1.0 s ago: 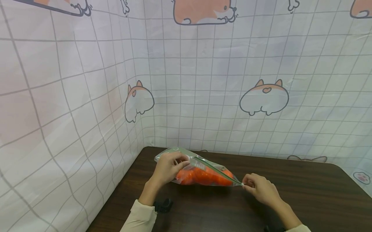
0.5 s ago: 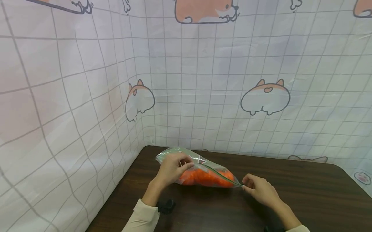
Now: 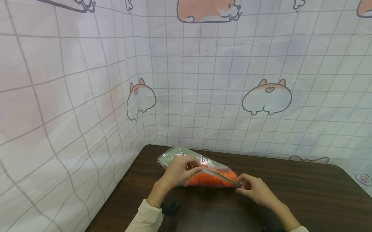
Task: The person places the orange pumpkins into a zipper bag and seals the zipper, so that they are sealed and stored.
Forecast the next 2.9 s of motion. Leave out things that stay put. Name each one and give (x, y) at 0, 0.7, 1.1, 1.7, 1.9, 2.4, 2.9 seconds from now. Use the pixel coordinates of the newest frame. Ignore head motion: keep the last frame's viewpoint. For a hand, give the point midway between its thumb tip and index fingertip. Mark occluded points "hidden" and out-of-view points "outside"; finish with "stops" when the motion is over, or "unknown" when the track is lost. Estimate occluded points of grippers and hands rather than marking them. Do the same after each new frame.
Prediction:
clear zipper bag of orange pumpkins: (203, 171) (203, 173) (208, 176) (212, 180) (213, 180) (215, 179) hidden
left hand: (201, 168) (206, 182) (192, 168) (186, 173) (187, 172) (189, 169) unknown
right hand: (234, 183) (235, 183) (239, 179) (240, 182) (241, 181) (243, 180) unknown

